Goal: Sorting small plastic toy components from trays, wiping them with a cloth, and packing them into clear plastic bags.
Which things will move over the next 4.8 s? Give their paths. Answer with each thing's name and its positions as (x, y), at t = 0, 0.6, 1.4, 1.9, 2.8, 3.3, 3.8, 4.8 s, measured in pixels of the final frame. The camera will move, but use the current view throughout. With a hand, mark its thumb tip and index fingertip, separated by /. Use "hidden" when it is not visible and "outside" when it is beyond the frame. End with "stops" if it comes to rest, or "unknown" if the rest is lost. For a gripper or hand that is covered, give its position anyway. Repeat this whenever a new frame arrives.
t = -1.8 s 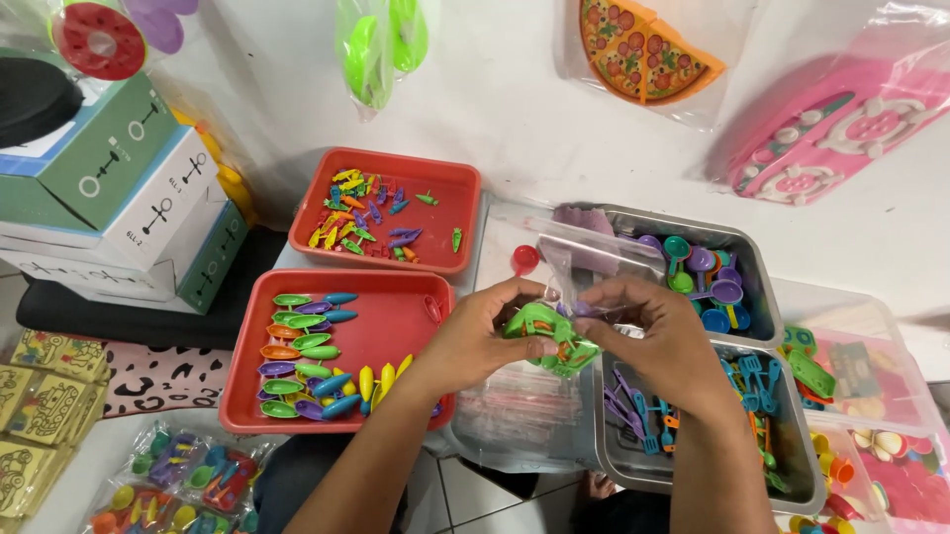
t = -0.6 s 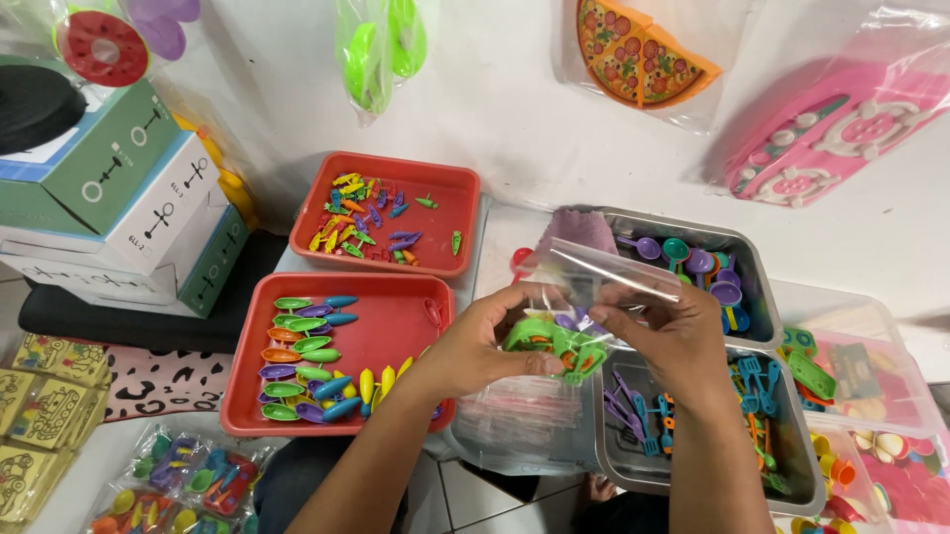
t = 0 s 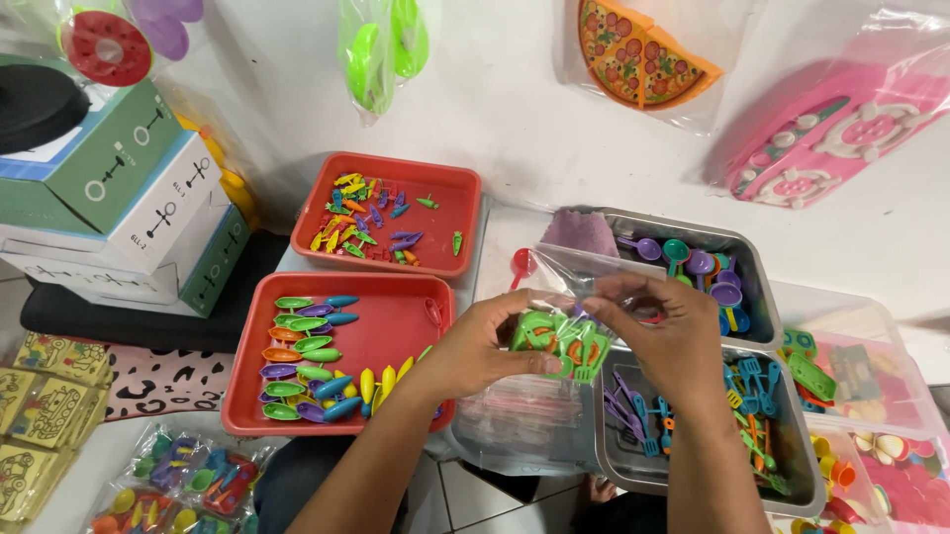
clear zip bag: (579, 304) (582, 294) (581, 294) (576, 304) (542, 317) (535, 312) (512, 295) (506, 283)
green toy stove with small utensils: (560, 343) (559, 335) (559, 338) (557, 342) (523, 382) (516, 384) (474, 354) (479, 360)
yellow toy cup: hidden hidden hidden hidden (545, 322) (545, 322) (644, 263) (475, 296)
left hand: (555, 373)/(565, 315) (549, 360)/(550, 304) (550, 359)/(556, 304) (554, 359)/(562, 307) (536, 300)/(545, 284) (535, 288)/(547, 274) (505, 299)/(513, 273) (520, 328)/(524, 282)
right hand: (586, 308)/(602, 293) (600, 315)/(604, 299) (603, 321)/(599, 313) (615, 303)/(605, 298) (585, 337)/(554, 297) (562, 321)/(578, 322) (681, 254)/(682, 235) (510, 312)/(494, 282)

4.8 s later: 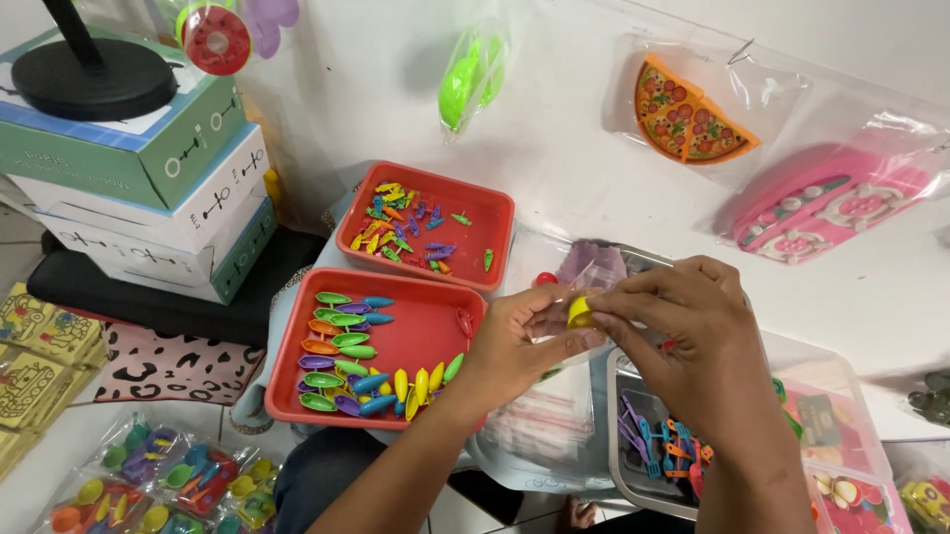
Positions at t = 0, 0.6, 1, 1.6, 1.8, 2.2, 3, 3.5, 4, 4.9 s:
clear zip bag: (582, 304) (567, 320) (565, 330) (648, 297) (580, 222) (559, 236) (613, 323) (624, 317) (628, 285) (619, 302)
green toy stove with small utensils: (551, 371) (550, 369) (548, 380) (572, 386) (544, 341) (524, 338) (553, 381) (554, 384) (556, 377) (591, 361)
yellow toy cup: (580, 311) (575, 307) (579, 311) (567, 341) (535, 298) (514, 295) (556, 347) (557, 349) (557, 333) (587, 341)
red toy pan: (545, 280) (545, 280) (545, 280) (545, 280) (545, 280) (585, 279) (748, 274) (702, 303) (592, 349) (615, 355)
left hand: (595, 345)/(596, 305) (587, 325)/(583, 285) (581, 323)/(579, 285) (585, 368)/(592, 342) (558, 315)/(562, 284) (534, 316)/(537, 282) (566, 377)/(577, 333) (569, 378)/(580, 334) (578, 359)/(582, 328) (593, 319)/(607, 322)
right hand: (600, 329)/(591, 301) (611, 328)/(624, 317) (597, 347)/(611, 314) (693, 283)/(681, 272) (636, 245)/(628, 237) (548, 308)/(543, 312) (804, 286)/(847, 279) (727, 304)/(750, 281) (790, 291)/(839, 221) (630, 351)/(621, 344)

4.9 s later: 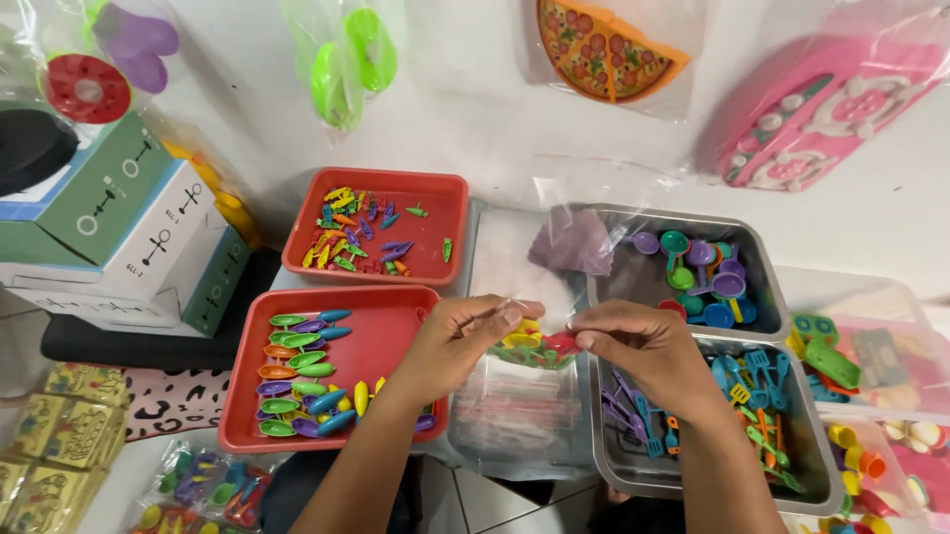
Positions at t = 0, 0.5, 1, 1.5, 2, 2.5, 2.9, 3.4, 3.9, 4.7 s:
clear zip bag: (557, 282) (550, 284) (535, 300) (540, 318) (552, 322) (544, 332) (549, 348) (596, 328) (558, 288) (153, 308)
green toy stove with small utensils: (531, 355) (527, 348) (524, 345) (529, 345) (548, 343) (533, 356) (536, 380) (593, 372) (557, 330) (222, 338)
yellow toy cup: (522, 334) (523, 328) (518, 326) (524, 326) (535, 327) (524, 338) (530, 357) (576, 328) (540, 288) (103, 336)
red toy pan: (561, 343) (566, 338) (555, 334) (556, 333) (568, 330) (560, 338) (568, 354) (622, 335) (581, 281) (163, 274)
left hand: (513, 311)/(538, 309) (504, 295)/(521, 291) (499, 294)/(506, 289) (503, 307)/(504, 288) (517, 321)/(483, 256) (519, 314)/(527, 309) (531, 323)/(537, 321) (574, 383)/(573, 329) (542, 342)/(543, 304) (186, 391)/(139, 346)
right hand: (586, 334)/(575, 327) (584, 331)/(576, 323) (590, 318)/(589, 311) (595, 315)/(606, 285) (588, 316)/(594, 302) (607, 315)/(615, 305) (594, 334)/(596, 321) (659, 293)/(652, 289) (583, 353)/(589, 316) (540, 339)/(539, 288)

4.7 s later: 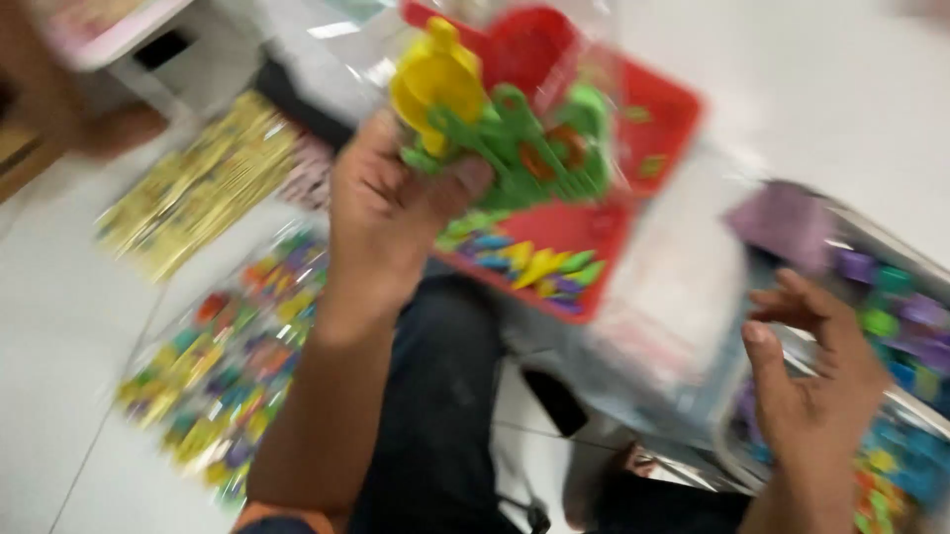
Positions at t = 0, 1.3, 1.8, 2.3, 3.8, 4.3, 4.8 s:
clear zip bag: (482, 82) (257, 440) (276, 425) (271, 411) hidden hidden hidden
green toy stove with small utensils: (520, 148) (264, 444) (283, 431) (278, 419) hidden hidden hidden
yellow toy cup: (436, 83) (240, 437) (261, 419) (254, 411) hidden hidden hidden
red toy pan: (527, 49) (255, 418) (279, 405) (271, 396) hidden hidden hidden
blue toy stove with green burners: hidden hidden hidden hidden (779, 371) (874, 409) outside
left hand: (477, 180)/(463, 111) (255, 445)/(242, 448) (276, 433)/(264, 441) (259, 418)/(225, 415) unknown

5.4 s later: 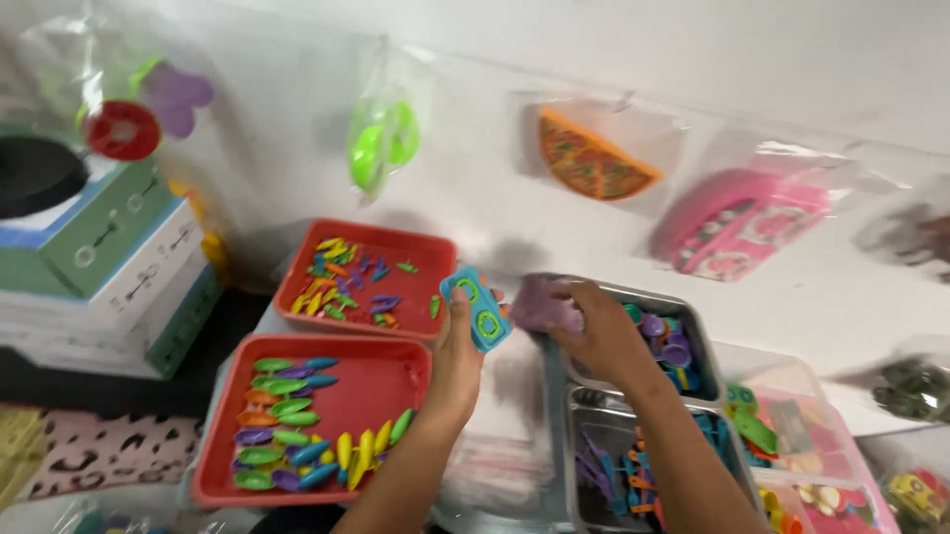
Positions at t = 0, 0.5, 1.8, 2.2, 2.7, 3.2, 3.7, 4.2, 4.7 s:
blue toy stove with green burners: (477, 309) (460, 327) hidden (536, 373) (523, 353) (550, 372) (516, 362) (516, 357) (523, 344)
purple cloth: (545, 304) (573, 302) (556, 341) (559, 347) (558, 360) (575, 349) (552, 355) (539, 358) (541, 359)
left hand: (452, 294)/(482, 281) (429, 299)/(463, 274) (494, 332)/(541, 309) (518, 337)/(560, 326) (494, 324)/(538, 306) (545, 347)/(572, 329) (490, 323)/(534, 308) (490, 316)/(528, 298) (497, 327)/(537, 304)
right hand: (547, 328)/(554, 293) (610, 282)/(602, 295) (527, 392)/(528, 337) (549, 388)/(540, 347) (549, 398)/(535, 359) (563, 379)/(566, 331) (541, 400)/(533, 359) (545, 392)/(540, 343) (522, 410)/(518, 365)

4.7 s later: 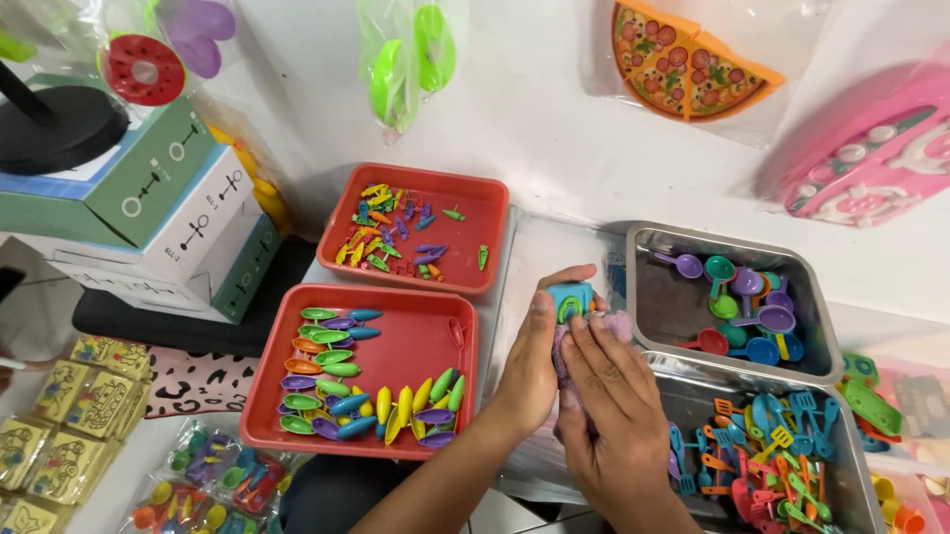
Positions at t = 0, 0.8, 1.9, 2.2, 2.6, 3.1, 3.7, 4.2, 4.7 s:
blue toy stove with green burners: (570, 317) (555, 320) (528, 308) (524, 302) (526, 295) (558, 312) (615, 359) (566, 348) (507, 304)
purple cloth: (591, 338) (592, 359) (573, 373) (607, 368) (627, 335) (638, 326) (634, 348) (602, 333) (529, 346)
left hand: (535, 298)/(591, 268) (503, 272)/(570, 254) (481, 271)/(524, 247) (486, 269)/(526, 240) (505, 266)/(534, 238) (540, 289)/(566, 259) (595, 350)/(608, 295) (553, 296)/(598, 288) (458, 280)/(518, 262)
right hand: (566, 397)/(563, 344) (595, 381)/(586, 335) (592, 363)/(585, 353) (658, 325)/(621, 312) (659, 326)/(637, 326) (653, 340)/(660, 324) (648, 377)/(624, 331) (615, 373)/(597, 318) (536, 402)/(519, 364)

